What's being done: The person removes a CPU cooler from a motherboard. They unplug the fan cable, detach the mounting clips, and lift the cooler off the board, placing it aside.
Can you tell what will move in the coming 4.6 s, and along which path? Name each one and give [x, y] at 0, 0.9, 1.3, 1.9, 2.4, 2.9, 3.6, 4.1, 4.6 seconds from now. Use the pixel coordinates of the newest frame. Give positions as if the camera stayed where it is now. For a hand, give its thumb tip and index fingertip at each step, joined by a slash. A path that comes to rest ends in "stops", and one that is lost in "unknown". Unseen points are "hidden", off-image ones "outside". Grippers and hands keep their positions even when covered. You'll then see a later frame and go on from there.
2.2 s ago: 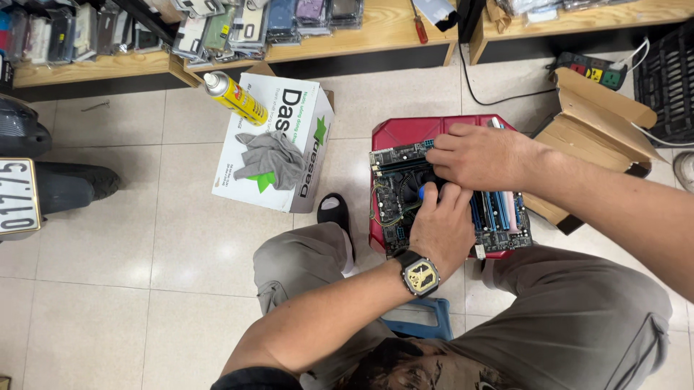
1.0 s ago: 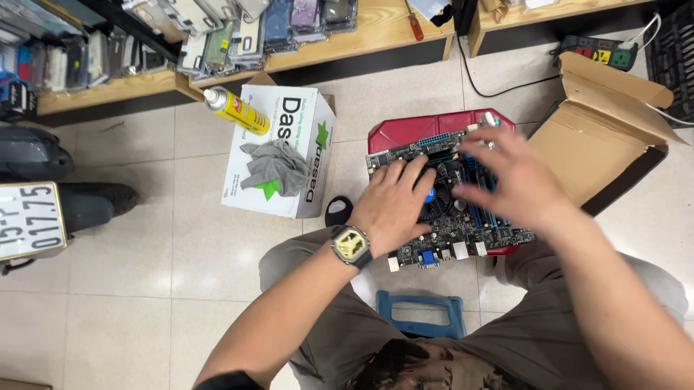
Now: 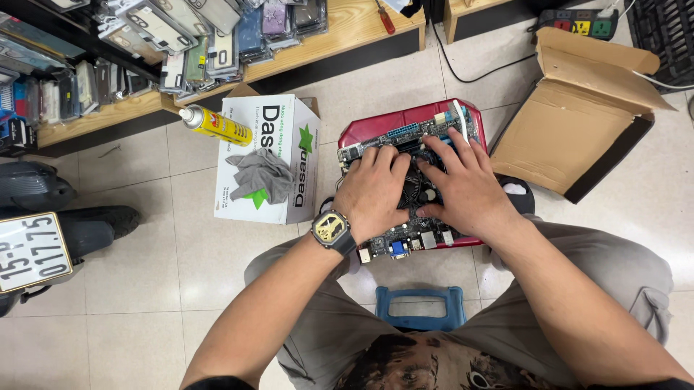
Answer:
left hand: [403, 213]/[405, 160] [402, 212]/[408, 161] [415, 159]/[396, 154] [416, 142]/[411, 147] [411, 146]/[409, 150] [415, 147]/[413, 148] [406, 142]/[404, 155] [412, 145]/[410, 151] [419, 155]/[416, 159]
right hand: [419, 216]/[422, 166] [416, 214]/[420, 164] [416, 213]/[419, 163] [415, 213]/[422, 162] [407, 215]/[420, 164] [410, 210]/[418, 160] [412, 210]/[418, 162] [407, 211]/[418, 161] [404, 213]/[418, 166]

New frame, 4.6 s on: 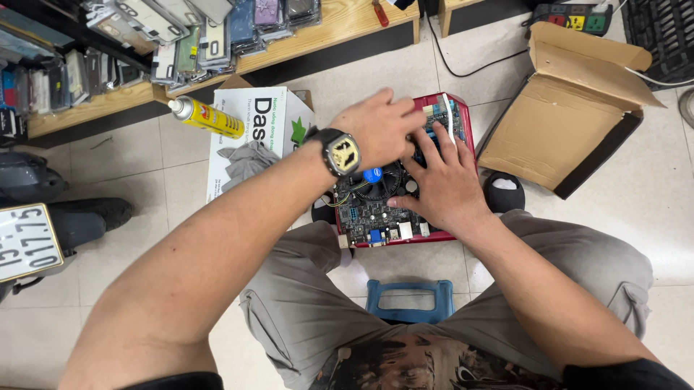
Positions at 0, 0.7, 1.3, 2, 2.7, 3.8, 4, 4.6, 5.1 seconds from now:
black and blue motherboard: [401, 173] [401, 173] [401, 173] [401, 173] [401, 173] [400, 182] [395, 185] [371, 184] [368, 187]
black CPU cooler with blue sticker: [373, 174] [373, 174] [373, 174] [373, 174] hidden hidden [374, 166] [370, 161] [371, 160]
black and red RAM stick: hidden hidden hidden hidden [375, 140] [377, 142] [389, 142] [410, 164] [410, 164]
black RAM stick with white label: hidden hidden hidden hidden [376, 147] [377, 148] [386, 147] [402, 164] [402, 165]
pink and white toothbrush: [450, 121] [450, 121] [450, 121] [450, 121] [450, 121] [462, 140] [466, 152] [375, 236] [380, 238]
left hand: [403, 148]/[400, 151] [407, 153]/[401, 156] [414, 156]/[406, 154] [404, 161]/[403, 148] [386, 207]/[385, 159] [376, 200]/[387, 160] [376, 169]/[390, 158] [370, 182]/[378, 177] [394, 202]/[394, 179]
right hand: [389, 206]/[404, 159] [387, 210]/[405, 164] [391, 211]/[406, 164] [386, 209]/[404, 164] [392, 210]/[401, 153] [394, 222]/[409, 164] [403, 212]/[413, 173] [424, 199]/[422, 191] [434, 162]/[432, 139]

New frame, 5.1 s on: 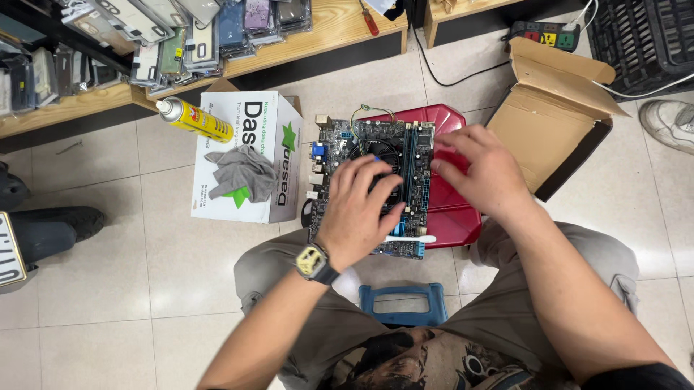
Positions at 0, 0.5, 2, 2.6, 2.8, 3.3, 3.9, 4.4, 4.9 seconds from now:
black and red RAM stick: [412, 167] [413, 166] [423, 146] [424, 161] [403, 156] stops
pink and white toothbrush: [388, 238] [403, 248] stops
left hand: [402, 203]/[401, 180] [430, 240]/[414, 208] [437, 253]/[412, 205] [432, 257]/[407, 211] [426, 257]/[401, 208] [424, 262]/[404, 207] [423, 259]/[403, 208] stops
right hand: [437, 164]/[435, 142] [418, 120]/[418, 113] [448, 150]/[462, 166] [449, 160]/[468, 176] [427, 158]/[436, 170] [411, 114]/[415, 109] [411, 118]/[411, 117] [405, 142]/[415, 155] [403, 159]/[417, 164]

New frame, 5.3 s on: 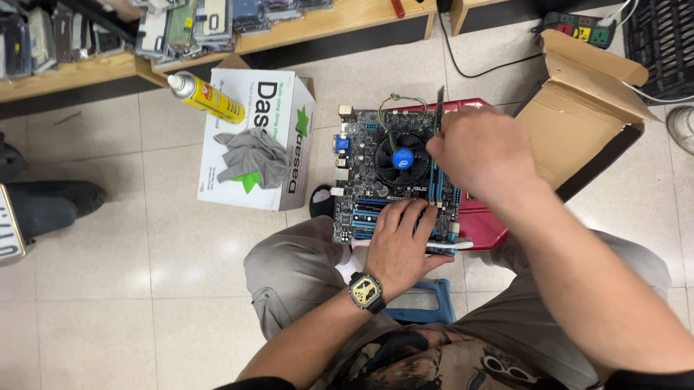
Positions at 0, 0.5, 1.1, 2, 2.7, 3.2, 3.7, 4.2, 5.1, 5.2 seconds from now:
black CPU cooler with blue sticker: [402, 159] [402, 159] [402, 159] [408, 160] [408, 156] [413, 122] [412, 123] [479, 96] [498, 138] [493, 136]
black RAM stick with white label: [437, 135] [481, 167] stops
left hand: [450, 256]/[436, 208] [463, 260]/[434, 204] [417, 200]/[381, 138] [420, 194]/[382, 134] [423, 192]/[381, 134] [432, 196]/[382, 143] [432, 196]/[376, 135] [397, 170]/[352, 130] [408, 141]/[407, 130] [416, 129]/[417, 120]
right hand: [440, 133]/[453, 136] [490, 166]/[486, 176] [426, 192]/[438, 181] [430, 184]/[448, 179] [434, 177]/[445, 176] [451, 132]/[462, 112] [412, 160]/[400, 86] [459, 143]/[486, 49] [500, 163]/[514, 97] [496, 165]/[511, 99]

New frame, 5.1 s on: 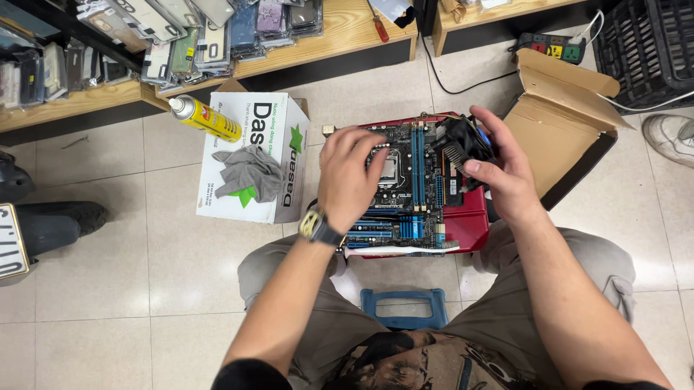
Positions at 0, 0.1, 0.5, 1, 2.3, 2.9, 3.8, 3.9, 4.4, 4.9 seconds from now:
black and blue motherboard: [385, 187] [385, 187] [385, 187] [385, 187] [385, 187] [385, 189] [402, 188] [403, 188] [397, 185] [397, 185]
black CPU cooler with blue sticker: [464, 145] [459, 144] [427, 197] [419, 186] [486, 150] [525, 142] [505, 146] [505, 145] [532, 133] [434, 227]
pink and white toothbrush: [402, 250] [402, 250] [402, 250] [402, 250] [402, 250] [402, 251] [422, 248] [423, 248] [424, 246] hidden
left hand: [385, 150]/[384, 141] [394, 140]/[394, 132] [403, 132]/[401, 125] [404, 139]/[403, 128] [354, 142]/[352, 118] [313, 180]/[315, 182] [341, 177]/[338, 170] [343, 176]/[340, 170] [307, 179]/[326, 192] [420, 274]/[418, 191]
right hand: [465, 166]/[476, 108] [461, 169]/[473, 110] [417, 236]/[426, 162] [409, 218]/[415, 151] [512, 165]/[483, 106] [558, 143]/[525, 124] [541, 140]/[506, 132] [543, 140]/[505, 131] [555, 138]/[531, 122] [431, 278]/[481, 182]

